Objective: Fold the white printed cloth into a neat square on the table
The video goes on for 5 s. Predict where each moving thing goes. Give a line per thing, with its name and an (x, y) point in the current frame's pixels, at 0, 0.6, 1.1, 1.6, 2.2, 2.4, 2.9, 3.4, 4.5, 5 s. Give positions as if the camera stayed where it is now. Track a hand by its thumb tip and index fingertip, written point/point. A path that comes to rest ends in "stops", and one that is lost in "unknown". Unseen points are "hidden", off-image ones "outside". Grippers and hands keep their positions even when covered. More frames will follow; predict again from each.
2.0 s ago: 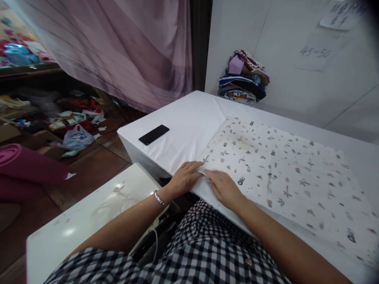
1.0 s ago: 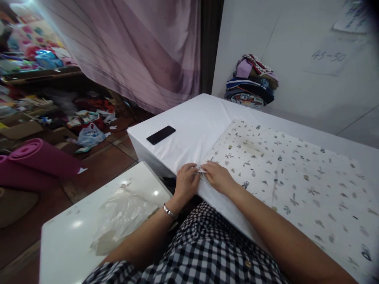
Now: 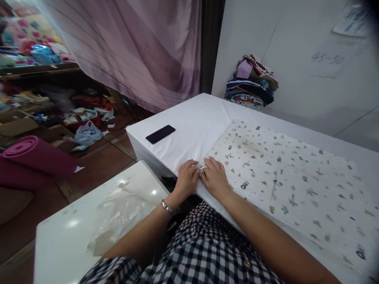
left hand: (198, 171)/(201, 174) (197, 172)/(200, 173) (197, 178)/(202, 168) (196, 175)/(201, 169) (199, 176)/(200, 175) (200, 176)/(201, 175) (197, 177)/(198, 179) (198, 176)/(197, 172) stops
right hand: (200, 174)/(202, 173) (201, 176)/(199, 176) (201, 175)/(197, 173) (210, 182)/(207, 181) (208, 177)/(205, 179) (208, 178)/(204, 179) (208, 178)/(204, 177) (207, 179)/(202, 177) (210, 176)/(201, 168) (215, 179)/(207, 176)

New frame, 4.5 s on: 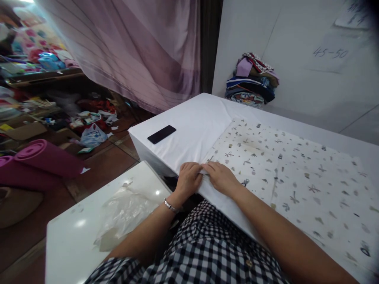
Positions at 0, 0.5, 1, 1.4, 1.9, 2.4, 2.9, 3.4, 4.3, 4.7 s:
right hand: (210, 174)/(201, 166) (215, 177)/(207, 174) (207, 177)/(205, 174) (202, 173)/(199, 172) (203, 173)/(198, 173) (202, 174)/(197, 174) (222, 184)/(214, 180) (228, 182)/(222, 183) (228, 184)/(221, 185) (227, 184)/(221, 185)

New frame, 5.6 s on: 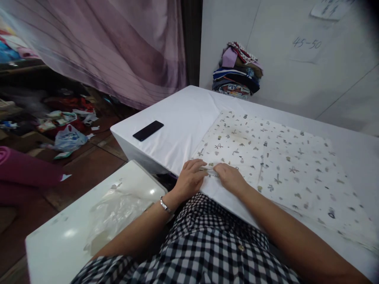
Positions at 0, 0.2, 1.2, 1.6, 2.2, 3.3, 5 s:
white printed cloth: (269, 159) (271, 159) (272, 162) (272, 161) (272, 161) (271, 161) (260, 151)
left hand: (202, 176)/(208, 175) (209, 176)/(212, 175) (210, 175)/(212, 176) (200, 174)/(202, 169) (197, 171)/(203, 166) (204, 174)/(208, 174) (203, 176)/(210, 175)
right hand: (218, 172)/(213, 172) (218, 172)/(213, 172) (214, 180)/(212, 177) (216, 177)/(212, 176) (217, 176)/(212, 175) (213, 179)/(210, 179) (215, 144)/(215, 136)

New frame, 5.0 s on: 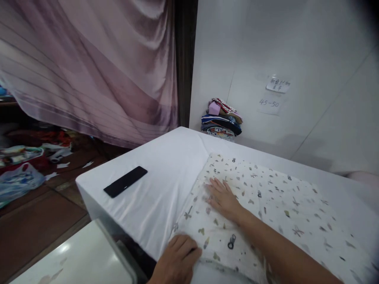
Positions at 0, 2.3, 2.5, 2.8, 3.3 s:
white printed cloth: (261, 213) (251, 208) (251, 209) (253, 212) (259, 212)
right hand: (208, 200)/(207, 186) (217, 171)/(220, 165) (219, 172)/(221, 166) (227, 174)/(229, 168) (253, 183)/(255, 178)

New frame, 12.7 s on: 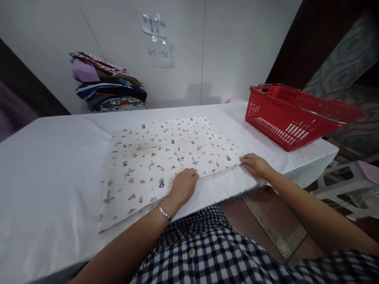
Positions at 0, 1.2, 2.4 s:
left hand: (195, 179)/(196, 180) (209, 172)/(208, 176) (206, 172)/(210, 172)

